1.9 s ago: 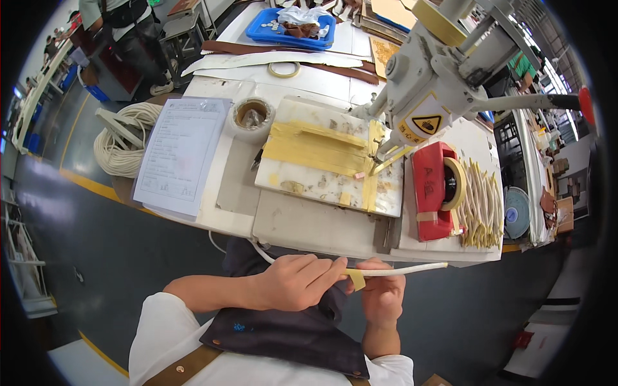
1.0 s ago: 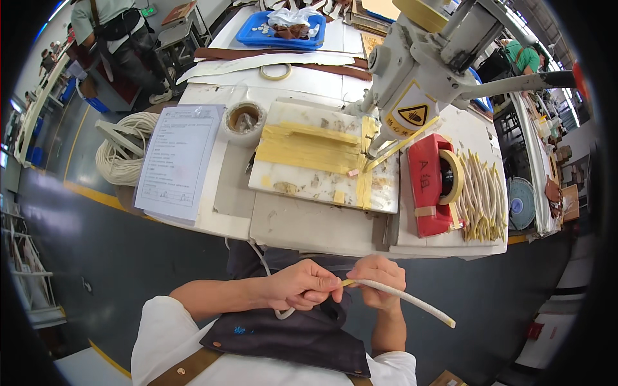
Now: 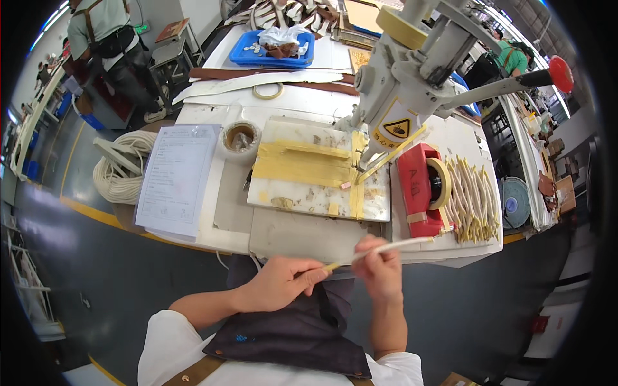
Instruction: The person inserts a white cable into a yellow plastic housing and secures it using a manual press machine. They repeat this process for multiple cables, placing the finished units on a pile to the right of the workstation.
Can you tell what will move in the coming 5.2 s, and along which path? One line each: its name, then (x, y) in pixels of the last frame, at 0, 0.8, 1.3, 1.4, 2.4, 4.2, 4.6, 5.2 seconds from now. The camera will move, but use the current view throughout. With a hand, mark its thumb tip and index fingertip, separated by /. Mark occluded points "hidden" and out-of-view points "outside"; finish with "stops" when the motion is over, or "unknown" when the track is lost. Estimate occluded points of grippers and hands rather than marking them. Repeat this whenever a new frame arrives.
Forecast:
long white cable: (352, 258) (334, 185) (331, 188) (334, 187) (342, 184) (343, 182) (341, 185) (316, 175)
press lever with red knob: (507, 86) (507, 86) (507, 86) (507, 86) (507, 86) (504, 96) (463, 168) (503, 85)
strip of yellow masking tape: (331, 266) (323, 190) (342, 183) (346, 182) (352, 179) hidden hidden hidden
left hand: (323, 273)/(326, 274) (309, 203)/(312, 194) (305, 207)/(315, 192) (305, 209)/(319, 190) (314, 202)/(332, 184) (316, 200)/(330, 185) (318, 200)/(331, 186) (310, 186)/(314, 170)
right hand: (369, 253)/(357, 249) (369, 160)/(396, 146) (368, 165)/(377, 159) stops

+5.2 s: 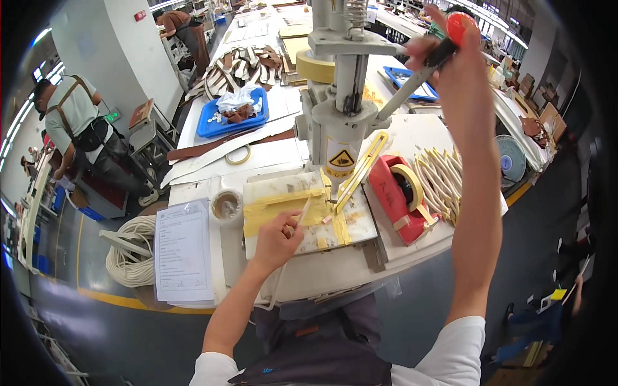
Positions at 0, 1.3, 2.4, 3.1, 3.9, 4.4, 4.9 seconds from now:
long white cable: (301, 218) (289, 279) (325, 290) (356, 280) (363, 265) (354, 260) (348, 259)
short white cable piece with taped tips: (355, 179) (353, 253) (340, 282) (374, 270) (416, 227) (444, 194) (445, 186)
left hand: (299, 229)/(298, 214) (288, 288)/(295, 282) (314, 301)/(321, 299) (317, 306)/(326, 305) (305, 304)/(313, 301) (301, 298)/(309, 299) (298, 297)/(308, 297)
right hand: (454, 39)/(430, 34) (348, 276)/(348, 270) (343, 272)/(335, 264) (407, 231)/(397, 220) (447, 232)/(439, 223) (449, 192)/(448, 189) (427, 212)/(425, 219)

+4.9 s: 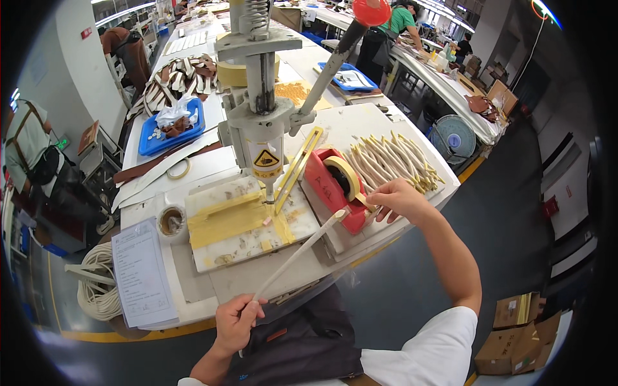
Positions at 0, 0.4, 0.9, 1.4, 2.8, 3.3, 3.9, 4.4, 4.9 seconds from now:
long white cable: (295, 257) (297, 257) (305, 254) (321, 265) (335, 287) (321, 271) (338, 282) (330, 282) (321, 280)
strip of yellow masking tape: (367, 204) (374, 201) (373, 209) (315, 301) (297, 307) (310, 307) (310, 299) (302, 295) (302, 303)
left hand: (253, 302)/(264, 301) (253, 302)/(264, 302) (263, 300)/(272, 299) (289, 300)/(294, 291) (308, 311)/(292, 302) (307, 317)/(310, 322) (300, 308)/(292, 294) (293, 307)/(289, 294) (290, 304)/(297, 321)
right hand: (369, 199)/(369, 206) (385, 199)/(374, 202) (382, 216)/(383, 225) (317, 300)/(324, 299) (307, 302)/(305, 297) (311, 295)/(303, 282) (316, 300)/(305, 276) (305, 303)/(300, 291) (301, 305)/(298, 300)

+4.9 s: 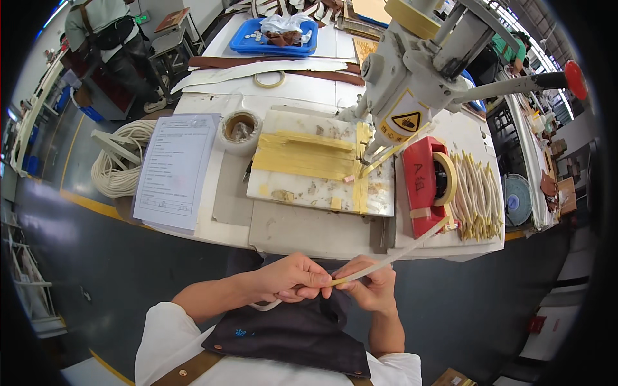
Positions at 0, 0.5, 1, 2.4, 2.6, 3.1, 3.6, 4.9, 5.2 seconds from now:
long white cable: (372, 268) (353, 242) (349, 185) (347, 175) (346, 176) (349, 174) (349, 173) (332, 178) (327, 172)
press lever with red knob: (517, 84) (517, 84) (517, 84) (517, 84) (517, 84) (517, 84) (517, 84) (519, 132) (524, 88)
strip of yellow masking tape: (340, 281) (323, 253) (325, 190) (354, 172) (354, 173) (358, 171) (359, 169) hidden hidden
left hand: (328, 276)/(324, 296) (308, 261)/(315, 259) (306, 202)/(309, 192) (328, 188)/(336, 178) (331, 189)/(337, 180) (332, 188)/(339, 178) (333, 186)/(337, 180) (327, 189)/(333, 174) (321, 183)/(326, 167)
right hand: (337, 282)/(338, 276) (394, 219)/(381, 212) (387, 164)/(391, 155) (378, 156)/(384, 153) (377, 156)/(383, 151) (374, 157)/(380, 156) (374, 157)/(379, 154) (584, 200)/(558, 179) unknown

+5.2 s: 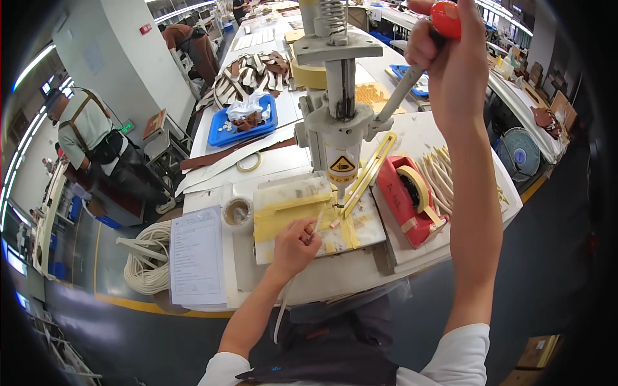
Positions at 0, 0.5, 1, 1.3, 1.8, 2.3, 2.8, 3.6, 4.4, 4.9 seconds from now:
long white cable: (317, 225) (314, 230) (301, 259) (287, 276) (304, 290) (308, 288) (336, 268) (338, 261) (357, 248) (353, 253)
short white cable piece with taped tips: (361, 180) (362, 182) (358, 189) (366, 197) (318, 292) (315, 286) (347, 258) (352, 251) (451, 174) (443, 184)
left hand: (315, 235)/(314, 221) (313, 237)/(314, 224) (302, 261)/(309, 253) (292, 282)/(287, 271) (308, 297)/(309, 286) (309, 293)/(308, 285) (312, 299)/(315, 290) (307, 297)/(311, 291) (310, 293)/(317, 291) (306, 297)/(314, 295)
right hand: outside/(419, 15) (356, 211)/(347, 201) (357, 210)/(354, 201) (358, 226)/(352, 219) (317, 299)/(315, 290) (314, 290)/(303, 284) (369, 223)/(352, 226) (381, 208)/(364, 211) (463, 181)/(463, 180) (434, 212)/(434, 220)

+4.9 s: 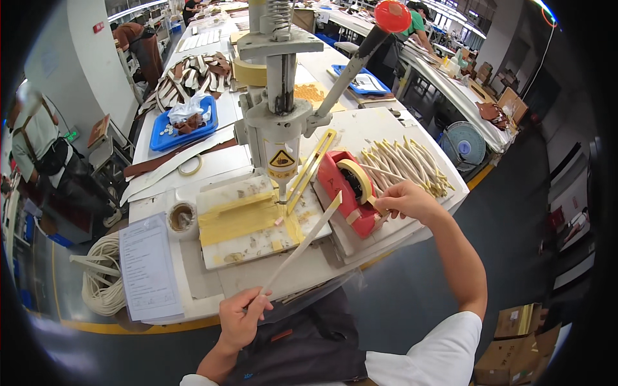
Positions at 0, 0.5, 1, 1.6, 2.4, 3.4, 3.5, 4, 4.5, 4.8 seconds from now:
long white cable: (301, 248) (312, 250) (320, 253) (325, 266) (338, 284) (337, 268) (341, 271) (340, 282) (355, 283) (337, 273)
strip of yellow masking tape: (377, 204) (385, 219) (369, 269) (298, 297) (301, 304) (318, 306) (319, 303) (314, 301) stops
left hand: (260, 296)/(268, 294) (269, 294)/(277, 292) (282, 297)/(285, 287) (293, 302)/(292, 289) (290, 305)/(292, 296) (312, 313)/(320, 328) (318, 311)/(329, 328) (300, 308)/(296, 296) (306, 307)/(315, 319) (304, 305)/(315, 318)
right hand: (378, 202)/(380, 209) (394, 226)/(394, 237) (382, 258)/(379, 264) (299, 298)/(310, 300) (297, 307)/(308, 298) (312, 297)/(308, 292) (315, 299)/(311, 266) (317, 311)/(308, 291) (320, 300)/(315, 299) (315, 304)/(307, 287)

